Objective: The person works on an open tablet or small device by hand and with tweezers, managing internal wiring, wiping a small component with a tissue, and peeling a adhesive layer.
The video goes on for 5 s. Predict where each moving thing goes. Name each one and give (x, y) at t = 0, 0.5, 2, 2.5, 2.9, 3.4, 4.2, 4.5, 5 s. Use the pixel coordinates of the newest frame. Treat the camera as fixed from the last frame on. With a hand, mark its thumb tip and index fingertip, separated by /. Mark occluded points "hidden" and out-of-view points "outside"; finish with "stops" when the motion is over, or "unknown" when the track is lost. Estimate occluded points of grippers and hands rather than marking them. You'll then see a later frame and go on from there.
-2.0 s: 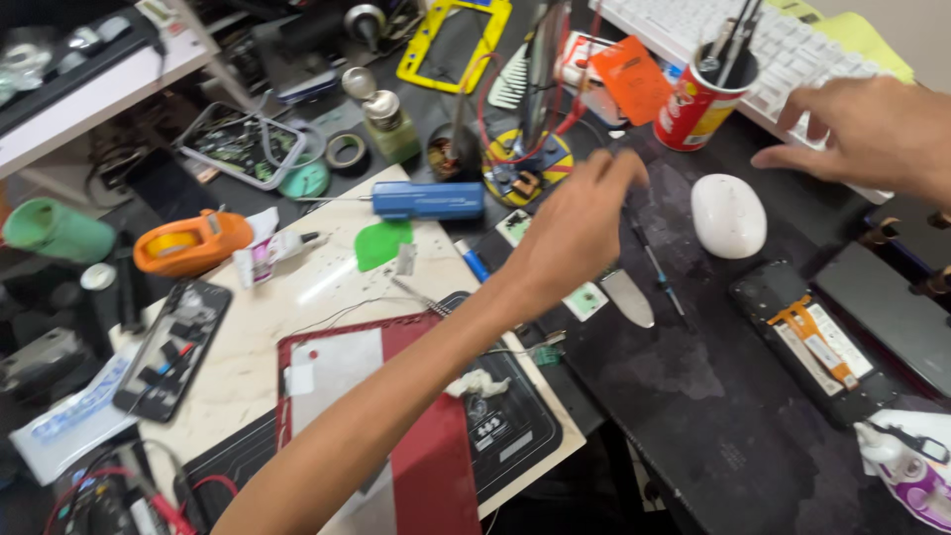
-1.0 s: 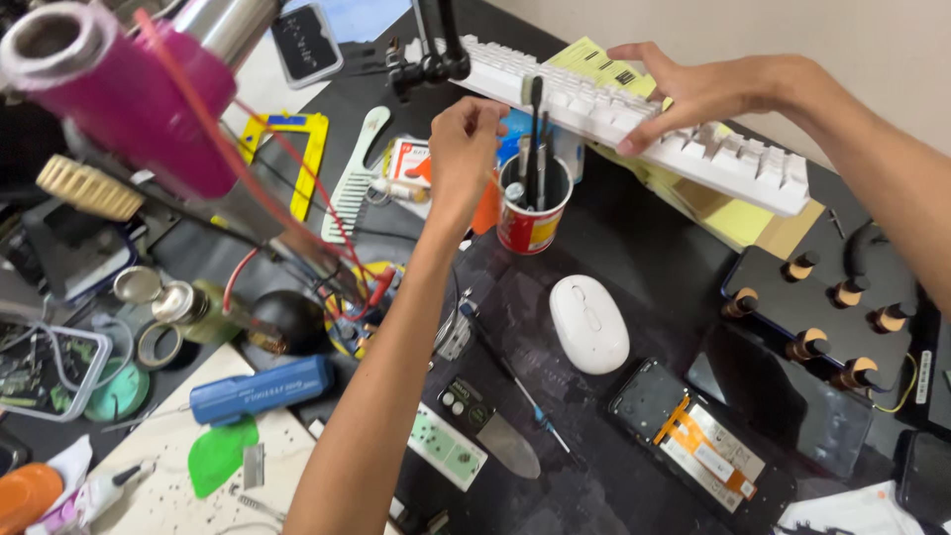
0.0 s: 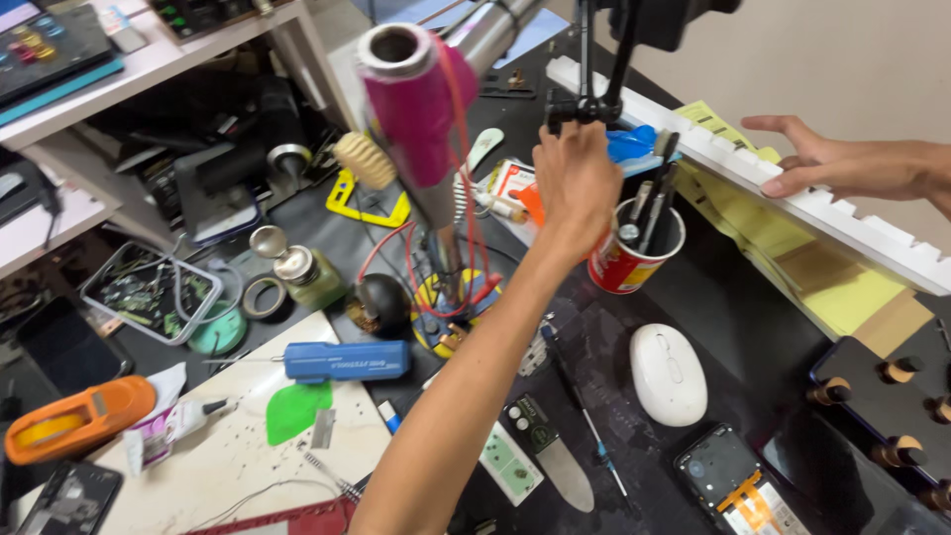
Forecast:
white keyboard: (743, 166) (768, 173) (753, 106) stops
blue tissue pack: (624, 149) (605, 177) (644, 284) (643, 281) (669, 235) (667, 185) (656, 234) (695, 205) (677, 167)
white tissue sheet: hidden hidden hidden hidden (677, 223) (742, 160) (682, 166) (685, 127) (696, 109)
left hand: (601, 159)/(599, 138) (630, 218)/(624, 192) (612, 328)/(637, 309) (603, 314)/(638, 274) (647, 281)/(670, 239) (664, 271)/(680, 236) (658, 212)/(639, 154) (679, 204)/(649, 162) (646, 181)/(626, 134)
right hand: (765, 196)/(755, 125) (768, 229)/(793, 116) (644, 300)/(636, 287) (658, 274)/(656, 261) (701, 229)/(697, 220) (824, 124)/(808, 132) (707, 117)/(711, 126) (723, 61)/(727, 66) (756, 25)/(757, 38)

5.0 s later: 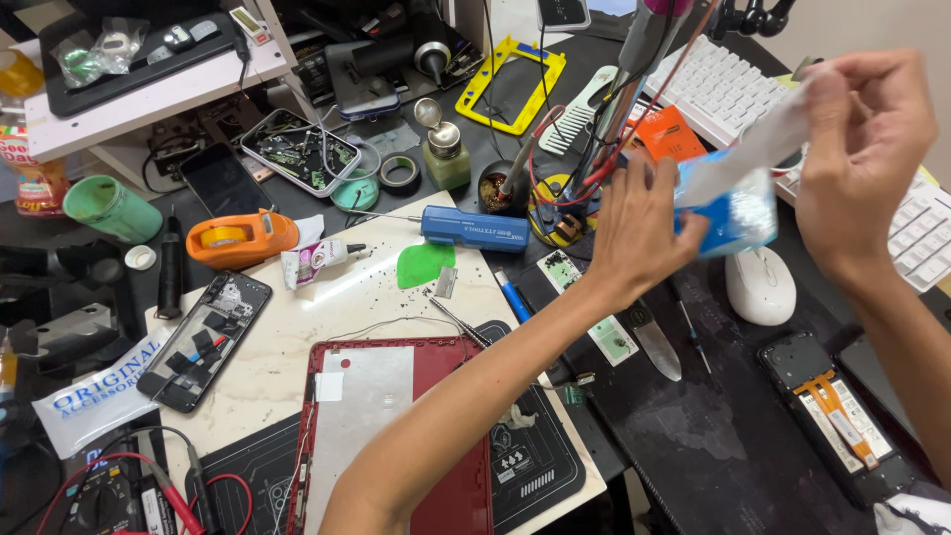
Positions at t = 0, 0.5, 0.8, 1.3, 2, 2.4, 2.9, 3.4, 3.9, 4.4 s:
blue tissue pack: (721, 205) (659, 215) (651, 217) (639, 240) stops
white tissue sheet: (750, 152) (791, 137) (839, 138) (721, 266) (525, 380) (431, 353) (437, 337) (439, 338) (443, 375) (449, 391)
left hand: (689, 216)/(672, 169) (732, 215)/(715, 177) (722, 229)/(705, 185) (632, 338)/(649, 216) (488, 385)/(482, 382) (417, 341)/(420, 341) (390, 335)/(395, 329) (410, 335)/(404, 338) (434, 354)/(435, 350) (457, 395)/(445, 340)
right hand: (820, 76)/(819, 89) (879, 89)/(863, 80) (923, 94)/(906, 84) (709, 135)/(693, 145) (485, 269)/(480, 275) (495, 312)/(490, 277) (511, 302)/(496, 248) (482, 344)/(483, 296) (471, 358)/(470, 337) (478, 370)/(477, 354)

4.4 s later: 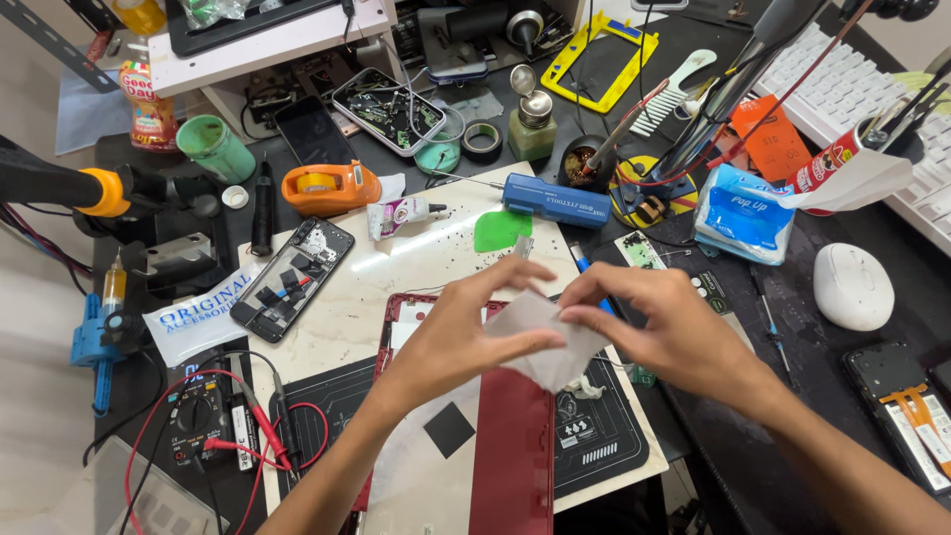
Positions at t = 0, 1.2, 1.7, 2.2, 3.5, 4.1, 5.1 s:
white tissue sheet: (544, 339) (559, 259) (563, 254) (551, 266) (551, 240) (538, 305) (534, 348)
left hand: (559, 340)/(546, 288) (508, 271)/(526, 271) (507, 267)/(526, 273) (523, 286)/(531, 257) (506, 287)/(530, 260) (504, 284)/(531, 244) (549, 317)/(557, 320)
right hand: (573, 322)/(571, 308) (600, 251)/(596, 254) (605, 250)/(603, 251) (592, 257)/(591, 262) (607, 274)/(592, 239) (598, 314)/(584, 312) (576, 349)/(564, 334)

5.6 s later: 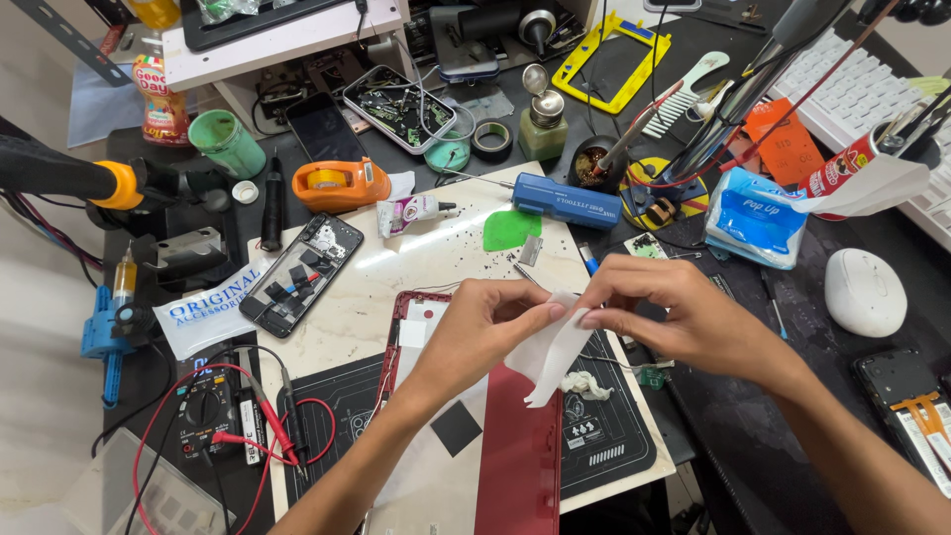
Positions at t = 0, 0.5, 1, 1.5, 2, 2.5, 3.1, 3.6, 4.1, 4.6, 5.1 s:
white tissue sheet: (550, 346) (552, 341) (555, 342) (555, 347) (554, 341) (552, 346) (548, 351) (563, 329) (582, 323) (606, 310) (575, 369)
left hand: (557, 312)/(564, 316) (555, 307)/(565, 309) (555, 308)/(569, 309) (553, 306)/(569, 311) (552, 305)/(567, 317) (560, 309)/(572, 313) (560, 312)/(565, 318) (571, 321)/(564, 327) (573, 323)/(578, 337) (565, 333)/(570, 327) (589, 352)/(580, 317)
right hand: (592, 328)/(582, 319) (591, 308)/(574, 298) (590, 309)/(578, 280) (581, 313)/(572, 279) (580, 307)/(572, 268) (576, 311)/(572, 271) (567, 314)/(565, 304) (583, 294)/(587, 295) (600, 277)/(602, 279) (629, 263)/(628, 264) (584, 327)/(584, 313)

